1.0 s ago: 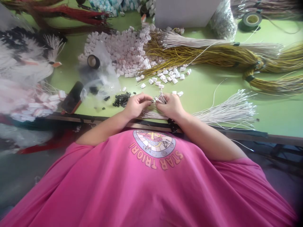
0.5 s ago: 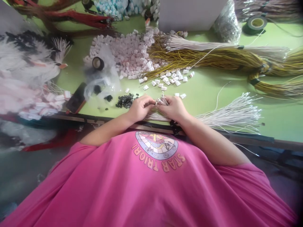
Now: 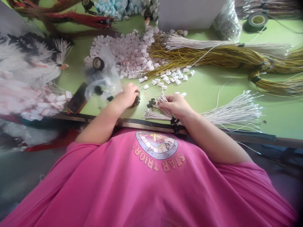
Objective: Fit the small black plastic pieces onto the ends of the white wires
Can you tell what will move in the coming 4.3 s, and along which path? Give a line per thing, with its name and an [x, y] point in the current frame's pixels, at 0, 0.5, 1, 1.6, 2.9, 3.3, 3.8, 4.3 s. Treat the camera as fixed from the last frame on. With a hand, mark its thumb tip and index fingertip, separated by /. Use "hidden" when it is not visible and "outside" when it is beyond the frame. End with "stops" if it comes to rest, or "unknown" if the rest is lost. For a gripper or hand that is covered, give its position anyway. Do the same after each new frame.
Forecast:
left hand: [137, 94]/[139, 94] [154, 105]/[153, 103] [153, 110]/[154, 111] [154, 112]/[156, 114] [156, 104]/[156, 99] [156, 105]/[155, 100] [158, 107]/[156, 104] [133, 94]/[134, 93]

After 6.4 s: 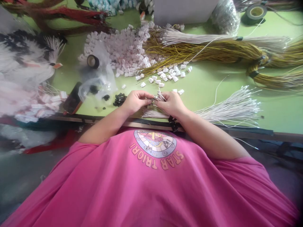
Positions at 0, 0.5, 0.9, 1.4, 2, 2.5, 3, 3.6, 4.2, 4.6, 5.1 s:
left hand: [154, 102]/[153, 98] [155, 103]/[154, 99] [155, 104]/[155, 100] [144, 99]/[146, 99] [145, 106]/[147, 106] [145, 106]/[149, 106] [150, 94]/[151, 95] [152, 100]/[152, 96] [144, 100]/[148, 96] [131, 95]/[130, 96] [149, 100]/[146, 97]

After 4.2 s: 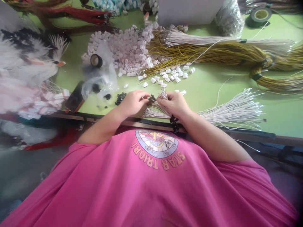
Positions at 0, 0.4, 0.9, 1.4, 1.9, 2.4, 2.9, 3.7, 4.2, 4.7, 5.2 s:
small black plastic piece: hidden hidden hidden hidden hidden hidden hidden [139, 98] [154, 99] stops
left hand: [147, 100]/[150, 96] [133, 95]/[132, 96] [151, 100]/[149, 97] [156, 101]/[154, 98] [155, 100]/[154, 97] [156, 103]/[154, 99] [141, 98]/[143, 96] [137, 97]/[137, 97] [153, 103]/[150, 100] [155, 104]/[154, 100] [155, 104]/[154, 100]

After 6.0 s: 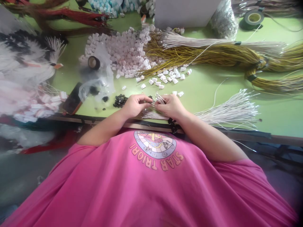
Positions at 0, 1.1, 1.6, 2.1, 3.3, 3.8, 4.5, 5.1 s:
left hand: [152, 105]/[152, 102] [137, 99]/[139, 100] [148, 102]/[150, 102] [152, 104]/[152, 101] [153, 106]/[154, 104] [146, 106]/[149, 103] [137, 99]/[137, 98] [153, 104]/[152, 101]

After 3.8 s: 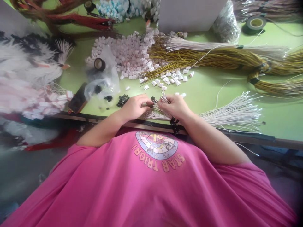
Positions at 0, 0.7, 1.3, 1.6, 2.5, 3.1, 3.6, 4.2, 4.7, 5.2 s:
left hand: [149, 106]/[152, 104] [140, 99]/[141, 99] [156, 104]/[155, 101] [155, 105]/[154, 102] [155, 103]/[154, 100] [156, 102]/[154, 100] [156, 104]/[156, 102] [157, 107]/[157, 105] [153, 109]/[155, 108] [138, 100]/[141, 100]

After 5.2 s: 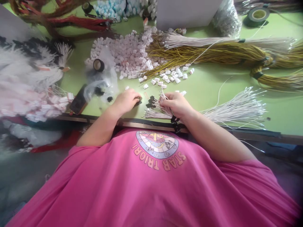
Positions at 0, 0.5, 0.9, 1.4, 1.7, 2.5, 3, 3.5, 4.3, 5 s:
small black plastic piece: hidden hidden hidden hidden [147, 101] [155, 102] [156, 103] hidden hidden hidden
left hand: [138, 99]/[141, 99] [134, 98]/[139, 98] [135, 97]/[137, 100] [138, 97]/[137, 98] [146, 102]/[147, 102] [156, 106]/[153, 102] [157, 106]/[155, 103] [144, 101]/[147, 98] [152, 102]/[153, 100] [154, 104]/[156, 101]

